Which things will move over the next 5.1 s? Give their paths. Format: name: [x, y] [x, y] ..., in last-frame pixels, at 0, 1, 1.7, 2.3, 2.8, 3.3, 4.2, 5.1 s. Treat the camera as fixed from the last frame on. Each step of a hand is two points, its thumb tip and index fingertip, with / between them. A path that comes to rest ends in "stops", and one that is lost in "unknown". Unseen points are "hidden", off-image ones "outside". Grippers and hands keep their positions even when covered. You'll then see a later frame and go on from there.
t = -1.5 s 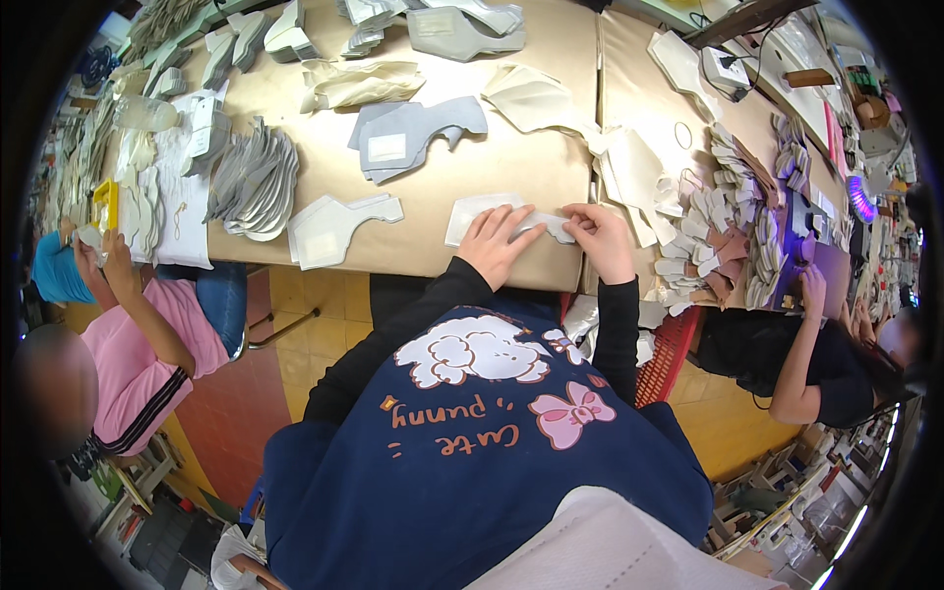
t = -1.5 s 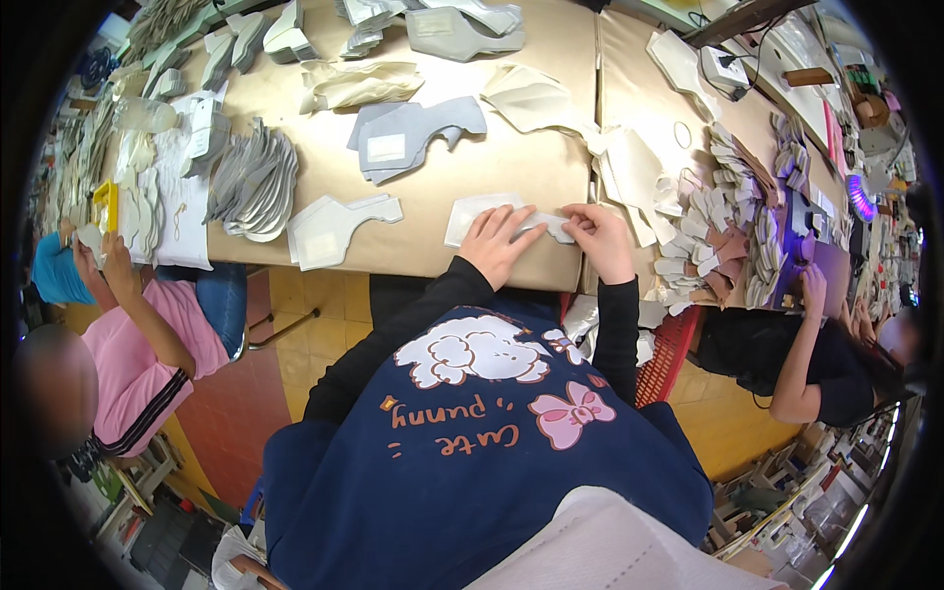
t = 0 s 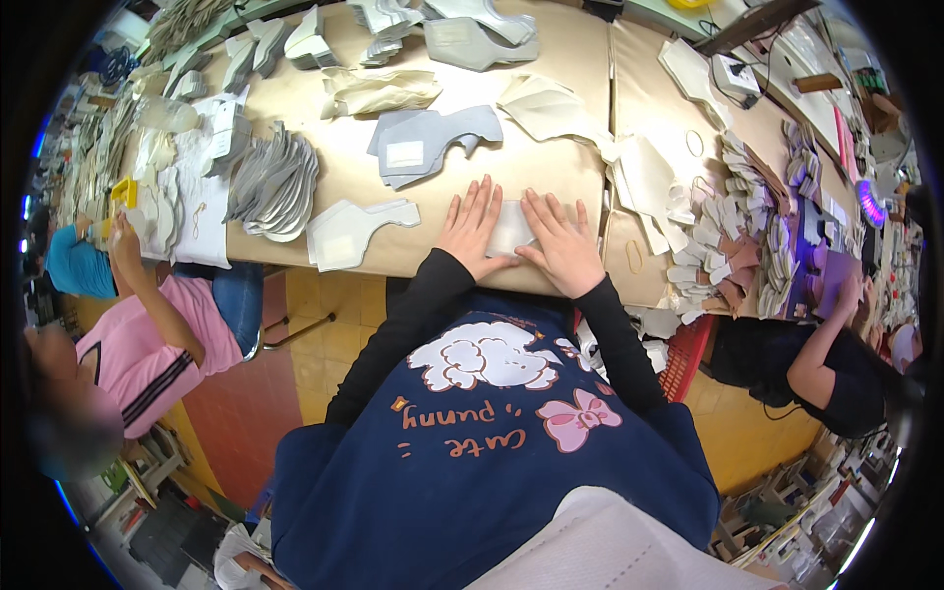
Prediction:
gray fabric shoe panel: [509, 230] [510, 234] [350, 232] [335, 236] stops
translucent white lining piece: [509, 230] [510, 234] [350, 232] [335, 236] stops
gray fabric shoe panel: [422, 143] [422, 143] [436, 139] [518, 174] [504, 224] [491, 230] stops
translucent white lining piece: [547, 108] [547, 108] [547, 108] [547, 108] [540, 104] [490, 215] [478, 255] [490, 232]
left hand: [513, 252]/[499, 188] [495, 242]/[498, 208] [337, 247]/[325, 230] [428, 199]/[430, 178] [468, 261]/[482, 237] [458, 249]/[464, 219] [445, 249]/[467, 236] [453, 257]/[447, 245]
right hand: [514, 250]/[526, 196] [526, 215]/[516, 197] [437, 151]/[433, 138] [542, 213]/[543, 192] [544, 140]/[544, 123] [514, 237]/[498, 219] [523, 245]/[512, 196] [502, 221]/[493, 199]

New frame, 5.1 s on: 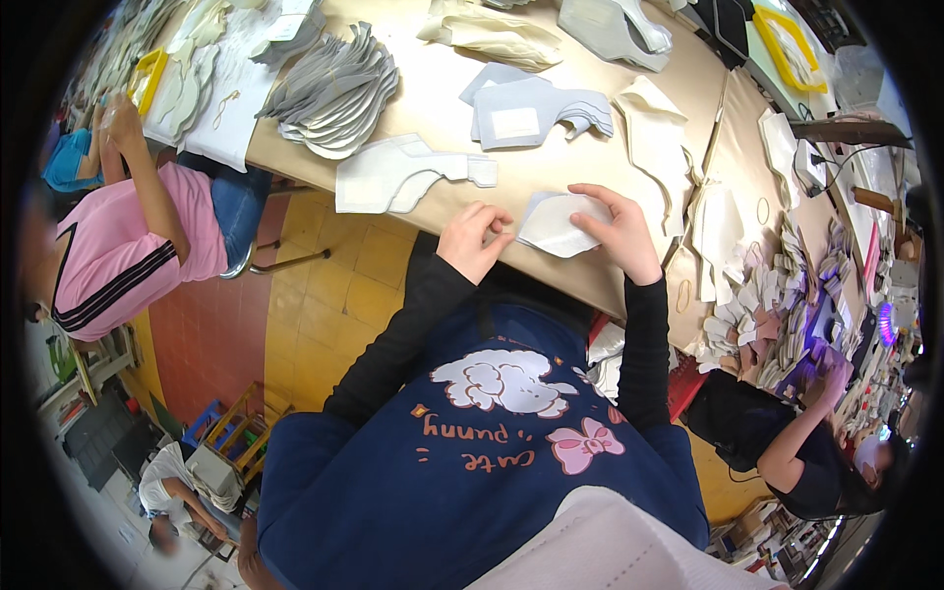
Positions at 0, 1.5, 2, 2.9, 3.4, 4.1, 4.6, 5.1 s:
translucent white lining piece: [562, 224] [560, 224] [563, 222] [578, 221] [581, 226] [567, 223] stops
left hand: [509, 236]/[507, 221] [514, 235]/[529, 216] [528, 227]/[538, 202] [573, 242]/[590, 215] [577, 249]/[605, 226] [551, 277]/[560, 218] [525, 238]/[531, 193] [529, 235]/[538, 195]
right hand: [578, 217]/[573, 191] [571, 216]/[568, 189] [573, 216]/[572, 187] [610, 231]/[618, 204] [636, 250]/[647, 225] [602, 249]/[633, 217] [562, 214]/[577, 174] [598, 214]/[608, 191]

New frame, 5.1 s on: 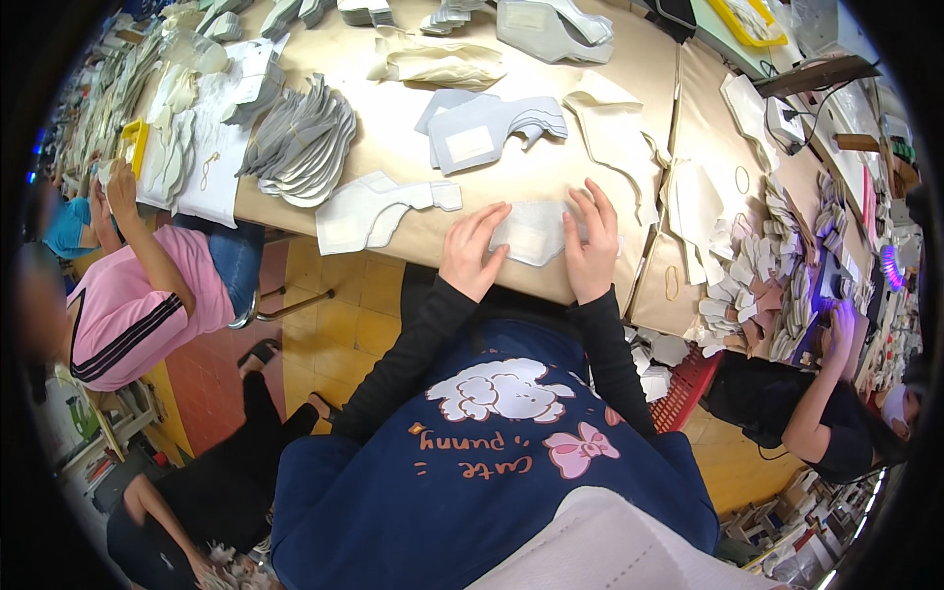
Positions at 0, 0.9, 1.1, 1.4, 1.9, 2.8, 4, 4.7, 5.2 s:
gray fabric shoe panel: [358, 209] [358, 209] [358, 209] [358, 209] [358, 209] [364, 205] [534, 230] [539, 253] [529, 260]
translucent white lining piece: [358, 209] [358, 209] [358, 209] [358, 209] [358, 209] [365, 204] [536, 219] [544, 240] [541, 259]
gray fabric shoe panel: [531, 230] [531, 230] [531, 230] [531, 230] [560, 241] [556, 257] stops
translucent white lining piece: [531, 230] [533, 229] [538, 237] [537, 251] [540, 301] [626, 148] [619, 143] stops
left hand: [505, 249]/[506, 208] [528, 235]/[529, 230] [531, 242]/[532, 233] [523, 234]/[525, 219] [533, 243]/[540, 232] [365, 225]/[324, 217] [518, 261]/[522, 253] [517, 250]/[524, 247] [510, 254]/[511, 246]
right hand: [570, 216]/[575, 192] [548, 226]/[548, 196] [555, 229]/[550, 211] [558, 243]/[550, 235] [573, 283]/[570, 274] [664, 152]/[668, 131] [541, 263]/[539, 241] [530, 274]/[539, 264] [545, 272]/[548, 271]

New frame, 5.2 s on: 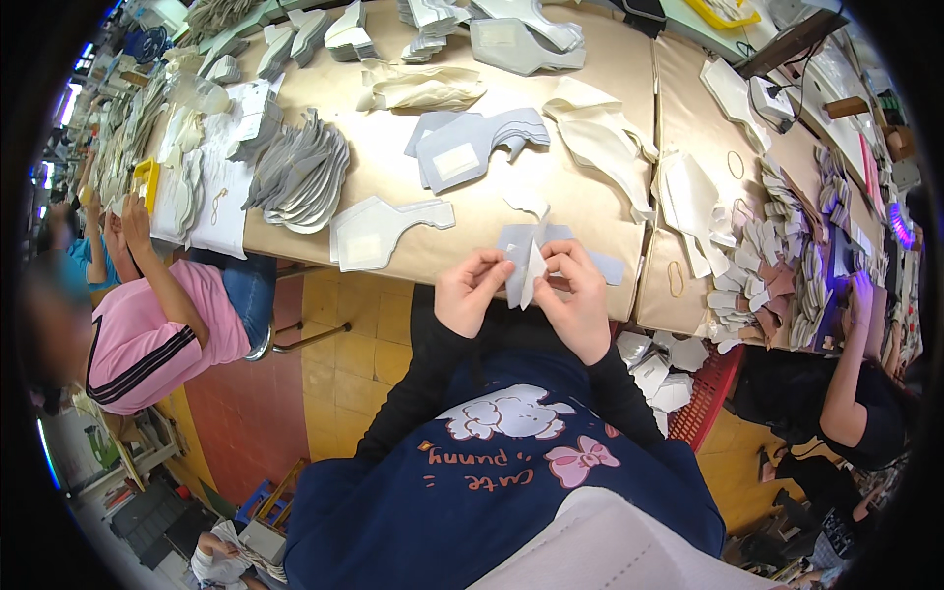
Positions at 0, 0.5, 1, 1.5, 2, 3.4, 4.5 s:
gray fabric shoe panel: [518, 265] [526, 249] [520, 247] [520, 247] [520, 247] [520, 247] hidden
translucent white lining piece: [534, 265] [707, 298] [761, 262] [592, 131] stops
gray fabric shoe panel: [372, 233] [372, 233] [372, 233] [381, 229] [387, 233] [443, 263] [501, 244]
translucent white lining piece: [372, 233] [372, 233] [372, 233] [382, 229] [388, 232] [447, 262] [587, 236]
left hand: [504, 265]/[506, 257] [483, 233]/[485, 229] [411, 231]/[410, 217] [368, 252]/[347, 237] [379, 253]/[354, 239] [450, 282]/[447, 273] [478, 261]/[465, 243]
right hand: [540, 279]/[543, 277] [762, 318]/[745, 268] [785, 289]/[786, 264] [612, 141]/[607, 125] [574, 208]/[567, 190] [459, 292]/[461, 256] [632, 250]/[623, 252]

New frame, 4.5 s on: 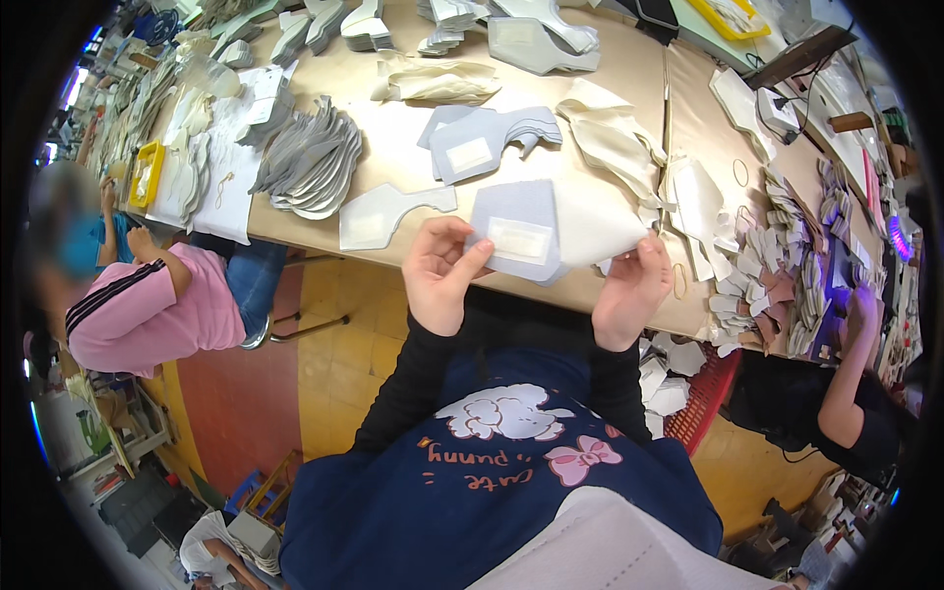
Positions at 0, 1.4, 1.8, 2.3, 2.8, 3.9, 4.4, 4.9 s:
gray fabric shoe panel: [515, 230] [509, 242] [549, 239] [549, 239] [549, 239] [549, 239] [549, 239] hidden
translucent white lining piece: [597, 227] [613, 134] stops
gray fabric shoe panel: [378, 215] [394, 211] [441, 228] [473, 243] [504, 245] [592, 190] [569, 189] [553, 191]
translucent white lining piece: [378, 215] [394, 211] [444, 227] [475, 243] [505, 245] [591, 182] [584, 187] [577, 188]
left hand: [489, 247]/[477, 229] [372, 237]/[354, 227] [449, 256]/[441, 226] [474, 270]/[472, 250] [491, 276]/[489, 261] [560, 230]/[571, 207] [534, 187]/[546, 182] [555, 204]/[546, 182]
right hand: [640, 243]/[631, 245] [504, 233]/[497, 213] [464, 252]/[455, 226] [485, 263]/[484, 249] [504, 272]/[505, 264] [580, 223]/[581, 221] [582, 206]/[583, 209] [587, 196]/[587, 206]

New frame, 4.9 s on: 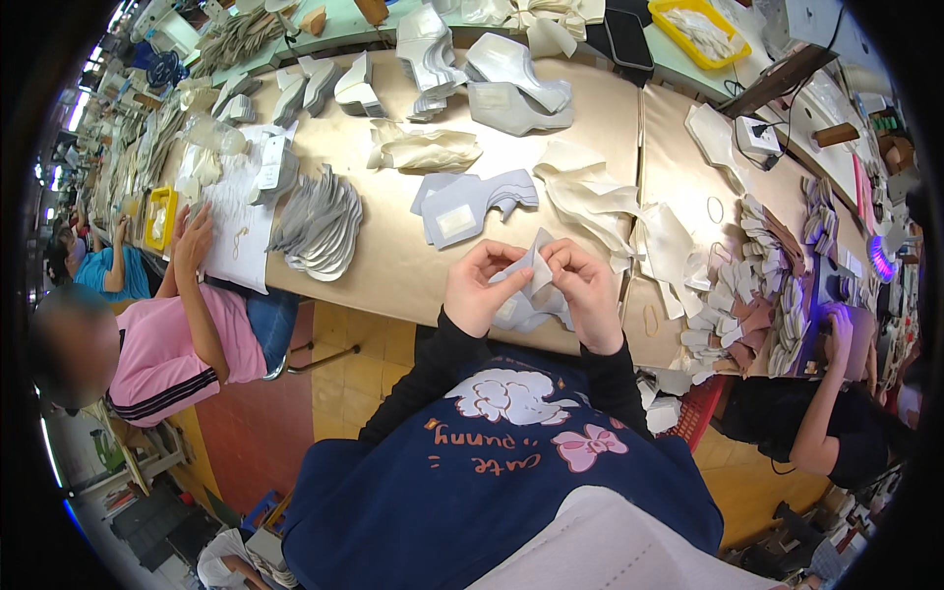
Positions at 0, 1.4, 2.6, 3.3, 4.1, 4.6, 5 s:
gray fabric shoe panel: [519, 274] [520, 304] stops
translucent white lining piece: [541, 268] [573, 268] [588, 203] [580, 202] hidden hidden hidden
loose pile of cream lining pieces: [586, 193] [586, 193] [586, 191] [582, 192] [576, 172] [657, 126] [664, 136]
left hand: [528, 275]/[520, 255] [560, 278]/[562, 241] [560, 192]/[570, 161] [552, 187]/[567, 153] [553, 171]/[542, 145] [532, 164]/[535, 150] [535, 163]/[536, 153]
right hand: [552, 271]/[553, 279] [559, 308]/[560, 288] [615, 199]/[616, 188] [599, 205]/[600, 188] [576, 169]/[585, 148] [650, 123]/[658, 99] [695, 126]/[721, 115]

